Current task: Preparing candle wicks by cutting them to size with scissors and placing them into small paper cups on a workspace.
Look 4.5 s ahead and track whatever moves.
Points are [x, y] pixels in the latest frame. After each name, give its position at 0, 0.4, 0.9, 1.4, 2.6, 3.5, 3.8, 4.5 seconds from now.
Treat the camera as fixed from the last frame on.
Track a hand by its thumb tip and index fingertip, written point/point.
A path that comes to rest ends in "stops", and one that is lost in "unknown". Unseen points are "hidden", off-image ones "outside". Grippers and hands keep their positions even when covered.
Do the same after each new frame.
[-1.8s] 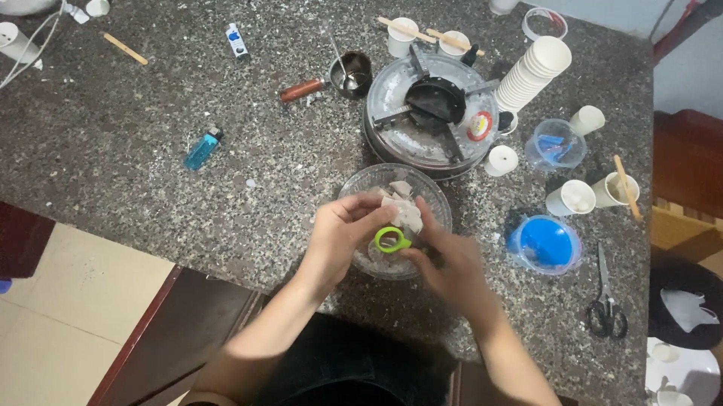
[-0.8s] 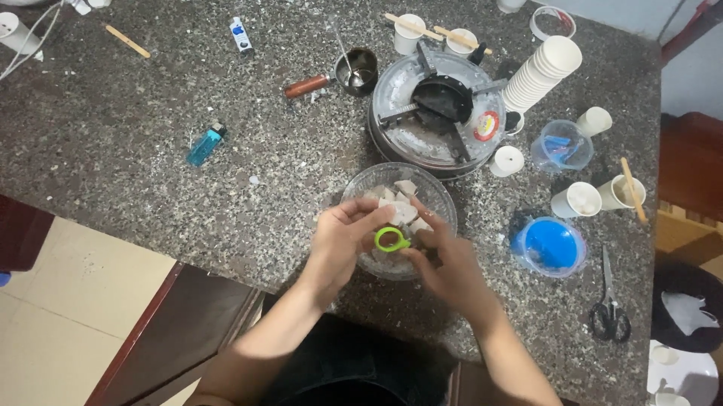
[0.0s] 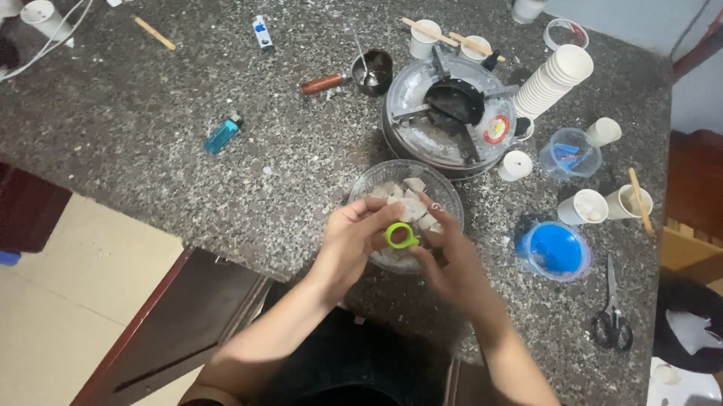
green-handled scissors: [407, 233] [437, 214] [486, 178] [506, 164] [435, 212] [433, 215] stops
white wax piece: [409, 210] [416, 196] hidden hidden [442, 185] stops
left hand: [402, 207]/[397, 206] [424, 201]/[416, 197] [421, 259]/[427, 247] [429, 252]/[433, 236] [443, 182]/[433, 181] [437, 187]/[436, 182] stops
right hand: [411, 253]/[425, 208] [436, 233]/[447, 203] [489, 190]/[485, 186] [502, 172]/[497, 169] [430, 229]/[462, 186] [433, 231]/[458, 187] [436, 230]/[457, 188] [435, 236]/[456, 190]

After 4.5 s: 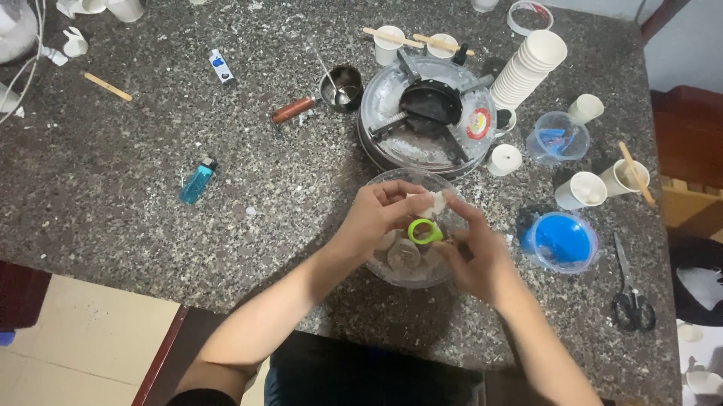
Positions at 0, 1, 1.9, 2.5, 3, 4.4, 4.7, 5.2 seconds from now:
green-handled scissors: [428, 230] [424, 235] [443, 227] [472, 216] [481, 210] [499, 300] stops
black-handled scissors: [630, 291] [630, 291] [630, 291] [630, 291] [630, 291] [630, 290] [625, 283] [486, 172]
white wax piece: [434, 204] [435, 204] [435, 198] [433, 205] [433, 209] [417, 188] [407, 201] [393, 224]
left hand: [430, 200]/[427, 195] [433, 201]/[429, 196] [443, 215]/[439, 182] [438, 205]/[444, 185] [434, 204]/[442, 193] [416, 193]/[418, 173] [410, 211]/[428, 188] [442, 245]/[440, 181]
right hand: [438, 249]/[450, 198] [427, 248]/[449, 190] [438, 245]/[459, 190] [467, 230]/[473, 215] [474, 222]/[463, 201] [645, 309]/[643, 297] [637, 314]/[647, 318] [528, 187]/[535, 187]

